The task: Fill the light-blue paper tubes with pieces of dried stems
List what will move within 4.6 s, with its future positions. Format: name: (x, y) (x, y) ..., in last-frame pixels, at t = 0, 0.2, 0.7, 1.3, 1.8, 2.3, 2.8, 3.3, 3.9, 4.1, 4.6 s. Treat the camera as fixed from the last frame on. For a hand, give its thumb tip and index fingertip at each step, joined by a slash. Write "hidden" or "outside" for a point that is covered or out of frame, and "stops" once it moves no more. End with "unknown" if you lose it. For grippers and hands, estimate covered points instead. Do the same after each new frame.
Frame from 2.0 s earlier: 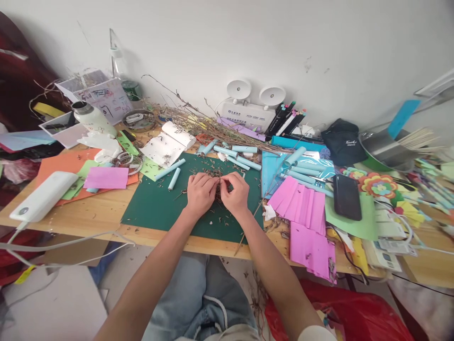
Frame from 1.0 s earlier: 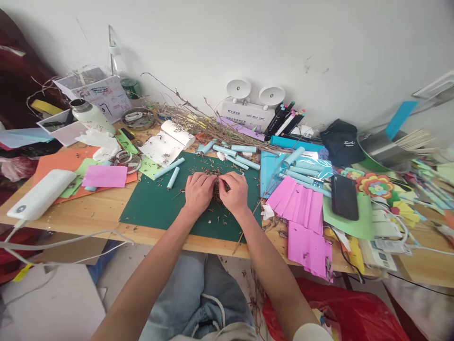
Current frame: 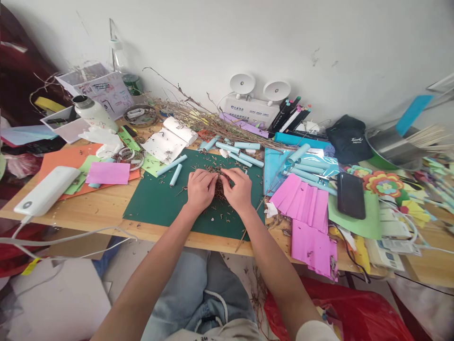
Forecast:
light-blue paper tube: (175, 174) (175, 174) (175, 174) (175, 174) (175, 174) (175, 174) (175, 174) (175, 174) (178, 172) (181, 174) (194, 176)
left hand: (216, 177)/(218, 178) (217, 177)/(219, 178) (215, 176)/(217, 177) (215, 177)/(217, 180) (215, 176)/(215, 182) (215, 183)/(219, 180) (225, 267)/(238, 256) (186, 190)/(185, 191) (184, 175)/(178, 174) (184, 173)/(180, 177) (197, 179)/(196, 178)
right hand: (222, 175)/(219, 171) (223, 175)/(219, 176) (227, 173)/(223, 174) (220, 176)/(216, 177) (221, 176)/(216, 178) (233, 172)/(229, 175) (228, 176)/(224, 177) (223, 177)/(219, 175) (218, 179)/(217, 178) (226, 173)/(222, 173) (224, 177)/(219, 176)

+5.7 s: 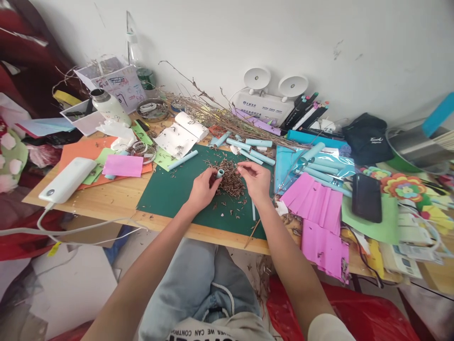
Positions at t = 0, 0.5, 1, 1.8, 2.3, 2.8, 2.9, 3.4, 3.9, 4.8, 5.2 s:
pinch of dried stem pieces: (239, 166) (234, 166) (224, 172) (223, 172) (224, 173) (223, 172) (224, 172) hidden hidden hidden hidden
right hand: (238, 167)/(237, 165) (237, 168)/(232, 165) (227, 175)/(221, 175) (225, 176)/(221, 175) (226, 174)/(223, 175) (226, 178)/(222, 176) (229, 177)/(225, 175) (231, 176)/(227, 176) (237, 165)/(236, 165) (225, 175)/(220, 174) (229, 174)/(223, 175)

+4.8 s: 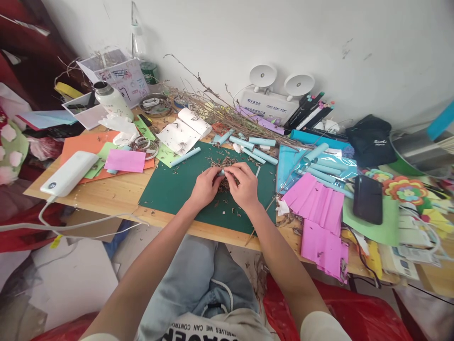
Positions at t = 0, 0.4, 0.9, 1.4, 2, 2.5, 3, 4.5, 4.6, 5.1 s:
long thin white rod: (258, 172) (258, 172) (258, 172) (270, 170) (251, 151) (251, 141) (247, 146) (270, 141) (269, 147) (249, 149)
right hand: (228, 173)/(223, 172) (232, 172)/(226, 173) (251, 174)/(253, 183) (265, 175)/(264, 179) (237, 161)/(238, 160) (230, 155)/(229, 160) (227, 158)/(226, 163) (238, 154)/(235, 158) (239, 155)/(234, 158) (229, 163)/(226, 168)

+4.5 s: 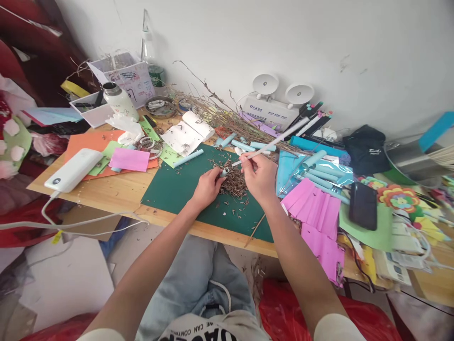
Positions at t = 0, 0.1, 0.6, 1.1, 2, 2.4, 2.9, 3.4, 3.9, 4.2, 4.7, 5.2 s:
long thin white rod: (271, 145) (270, 150) (251, 152) (276, 153) (270, 166) (264, 167) (248, 145) (273, 145) (257, 152) (252, 151) (262, 155) (250, 149)
right hand: (240, 156)/(237, 160) (241, 157)/(236, 160) (231, 165)/(227, 170) (240, 166)/(235, 171) (243, 166)/(238, 167) (238, 169)/(233, 169) (230, 162)/(227, 167) (240, 160)/(239, 165) (232, 163)/(230, 168) (231, 163)/(229, 167) (235, 162)/(231, 166) (229, 164)/(227, 168)

